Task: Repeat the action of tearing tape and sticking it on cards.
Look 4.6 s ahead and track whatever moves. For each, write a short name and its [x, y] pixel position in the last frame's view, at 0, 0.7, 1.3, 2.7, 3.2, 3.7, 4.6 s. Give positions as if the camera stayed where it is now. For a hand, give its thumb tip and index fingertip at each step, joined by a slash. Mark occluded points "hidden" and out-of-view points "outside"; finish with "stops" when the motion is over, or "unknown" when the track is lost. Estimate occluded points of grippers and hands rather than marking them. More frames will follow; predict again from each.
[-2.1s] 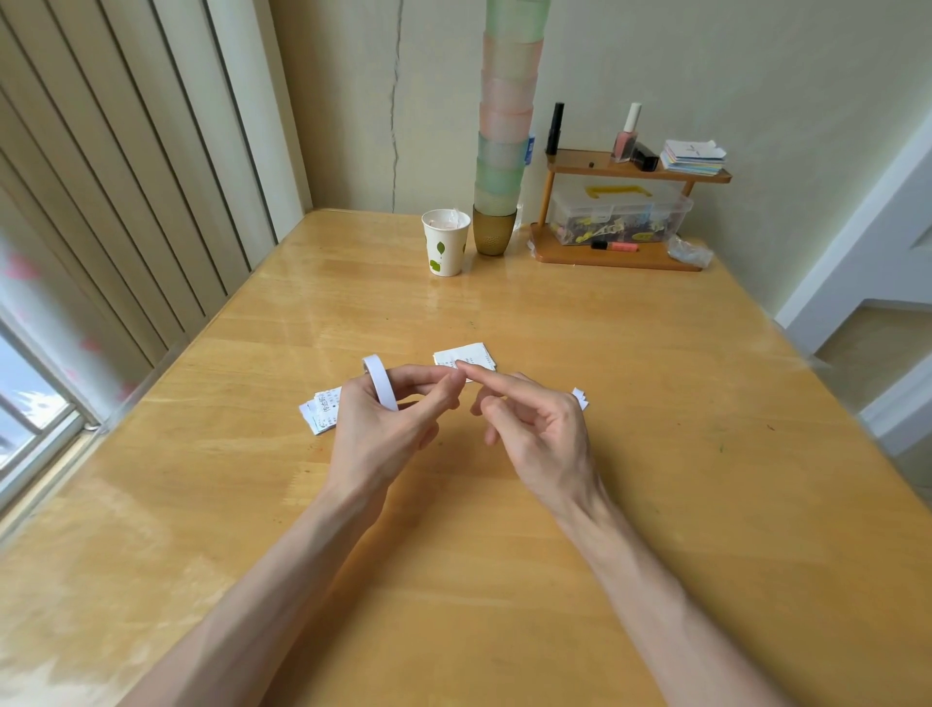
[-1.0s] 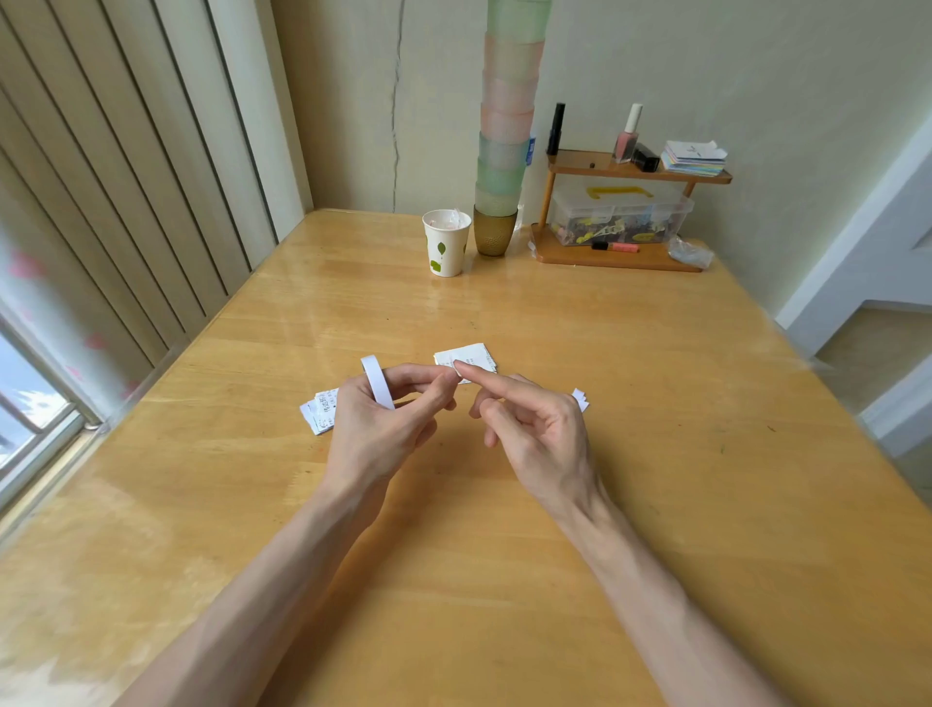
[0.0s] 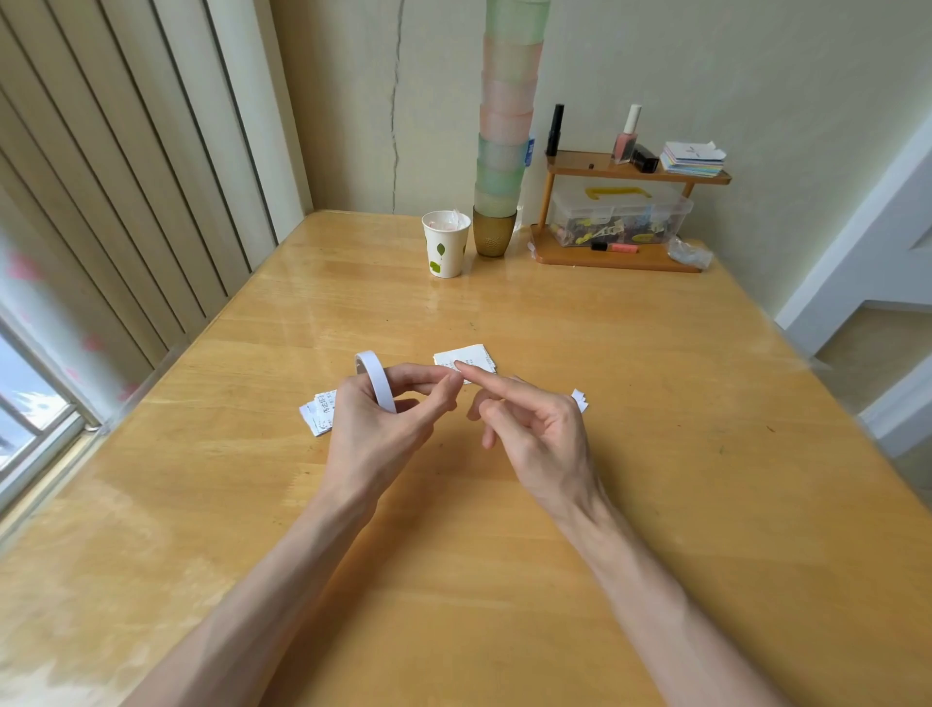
small piece of white tape: [457, 367] [458, 367] [458, 367] [454, 372] [461, 372] [472, 384] [476, 381]
right hand: [492, 402]/[461, 365] [492, 400]/[462, 364] [494, 400]/[462, 363] [487, 406]/[456, 372] [499, 392]/[460, 376] [487, 387]/[479, 391] [493, 385]/[481, 388]

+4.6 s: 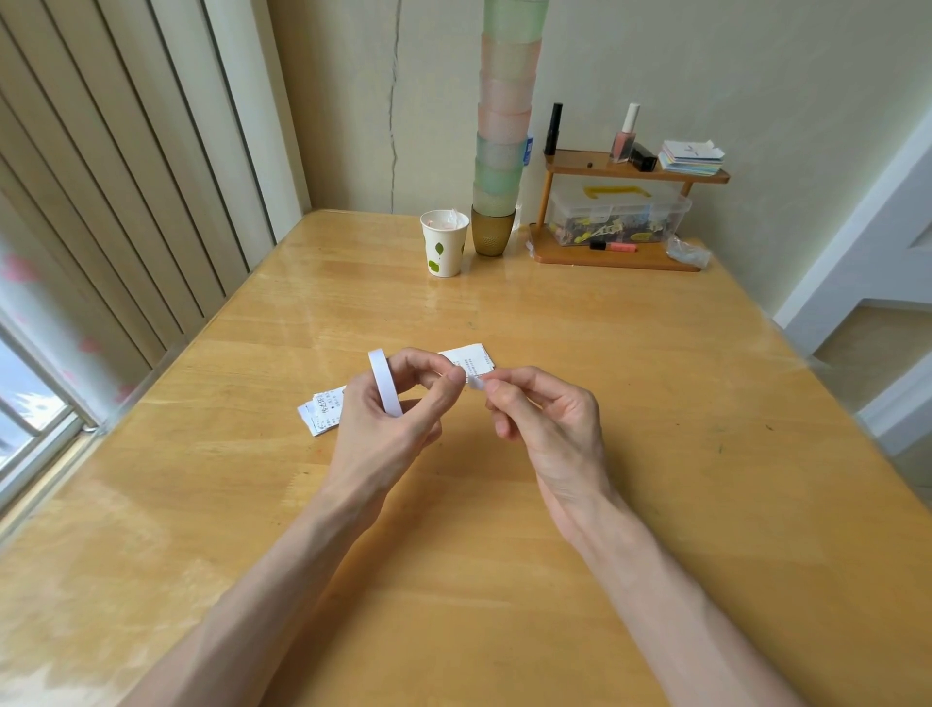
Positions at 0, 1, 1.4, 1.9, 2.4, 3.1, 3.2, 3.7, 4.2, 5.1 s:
white tape roll: [384, 382] [381, 383] [381, 382] [379, 382] [376, 382] [374, 381] [372, 380] [369, 379] stops
small piece of white tape: [475, 380] [460, 363] stops
right hand: [492, 384]/[480, 388] [489, 403]/[464, 362] [487, 403]/[460, 363] [487, 404]/[462, 362] [488, 403]/[461, 365] [486, 404]/[461, 364] [486, 406]/[461, 364] [485, 406]/[462, 362] [485, 409]/[459, 362] [481, 414]/[455, 363]

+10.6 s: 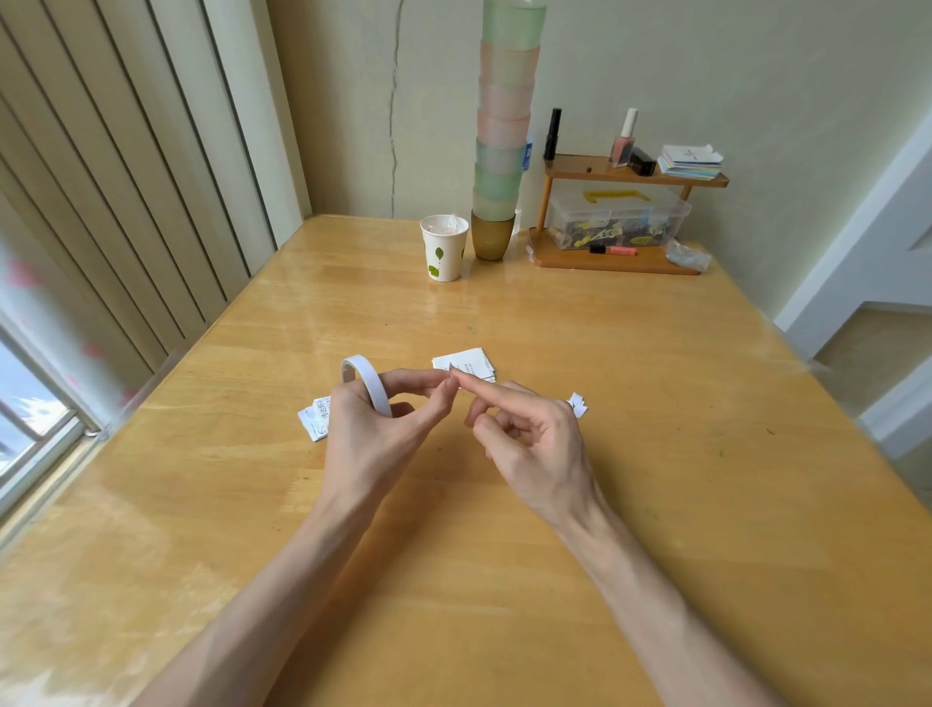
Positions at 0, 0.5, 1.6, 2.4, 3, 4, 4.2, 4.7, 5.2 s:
white tape roll: [368, 383] [370, 388] [378, 389] [375, 388] [380, 388] [395, 392] stops
small piece of white tape: [451, 373] [452, 368] [455, 375] [444, 377] [477, 380] [478, 386] stops
left hand: [449, 379]/[448, 381] [448, 371]/[448, 382] [449, 374]/[450, 391] [446, 387]/[447, 394] [447, 370]/[448, 390] [461, 388]/[475, 381] [464, 390]/[474, 390] [470, 390]/[477, 389] [473, 393]/[480, 386]
right hand: [484, 420]/[453, 372] [487, 415]/[457, 366] [477, 403]/[458, 375] [474, 424]/[447, 375] [486, 392]/[479, 386] [496, 390]/[482, 396] [492, 396]/[477, 396] [492, 399]/[474, 396] [491, 390]/[483, 400]

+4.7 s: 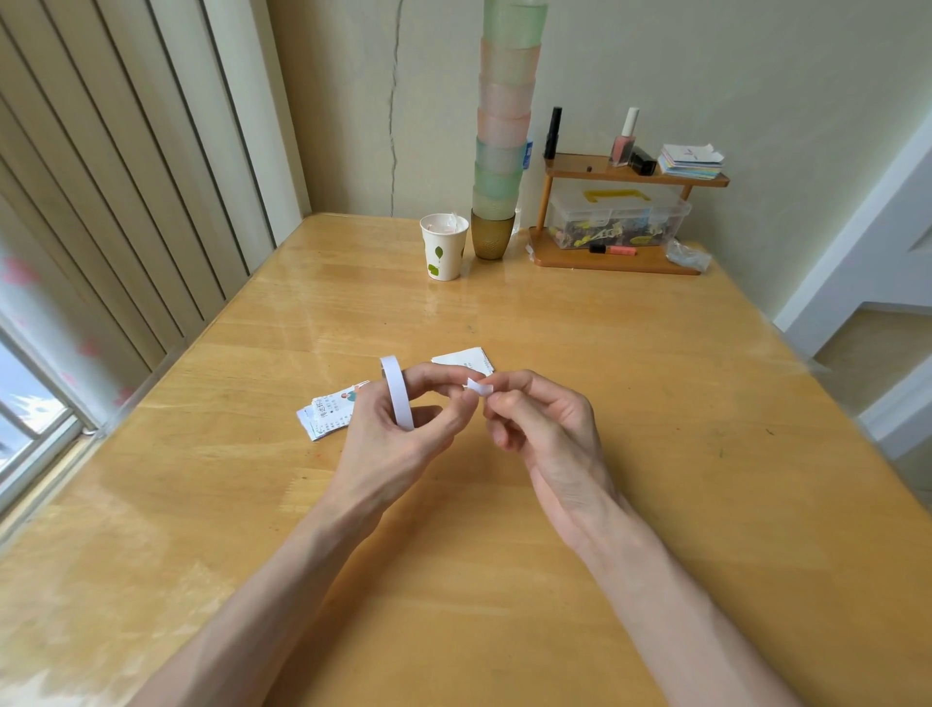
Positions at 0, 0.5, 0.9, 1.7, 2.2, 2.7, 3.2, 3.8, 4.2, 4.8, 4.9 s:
white tape roll: [398, 391] [399, 392] [380, 385] [361, 382] [360, 382] [358, 383] [360, 379] [367, 382] stops
small piece of white tape: [479, 386] [482, 389] [477, 369] [456, 370] [455, 373] [452, 372] [446, 374] [449, 372] [456, 366] [447, 374] [447, 374]
left hand: [470, 389]/[477, 388] [472, 392]/[480, 386] [463, 381]/[453, 384] [445, 378]/[444, 374] [442, 380]/[442, 379] [443, 380]/[443, 380] [438, 388]/[432, 393] [441, 376]/[441, 388] [453, 370]/[450, 381] [441, 375]/[444, 392] [443, 371]/[447, 391]
right hand: [492, 399]/[474, 396] [491, 390]/[483, 399] [509, 394]/[472, 379] [505, 391]/[449, 378] [504, 392]/[451, 380] [497, 394]/[447, 378] [495, 394]/[444, 382] [502, 388]/[449, 382] [502, 388]/[450, 375] [497, 390]/[442, 383] [501, 387]/[445, 385]

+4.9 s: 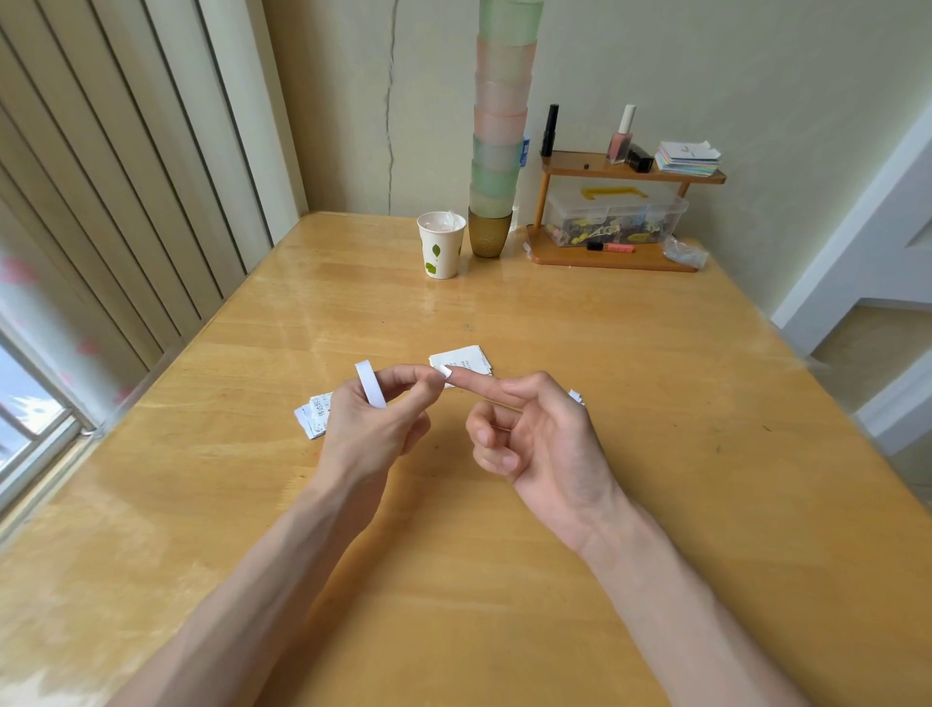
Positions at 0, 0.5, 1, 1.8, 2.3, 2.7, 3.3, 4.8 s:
small piece of white tape: [444, 372] [451, 363] [442, 370] [445, 382] [456, 382] [463, 376] [459, 383] hidden
left hand: [440, 369]/[444, 388] [442, 360]/[445, 379] [442, 379]/[437, 384] [440, 391]/[436, 401] [446, 393]/[446, 399] [452, 370]/[451, 384] [441, 389]/[446, 399] [446, 377]/[445, 380]
right hand: [498, 384]/[442, 382] [498, 383]/[446, 368] [464, 419]/[442, 361] [484, 399]/[446, 381] [492, 389]/[462, 388] [496, 385]/[470, 385] [512, 379]/[482, 381] [550, 400]/[537, 363]

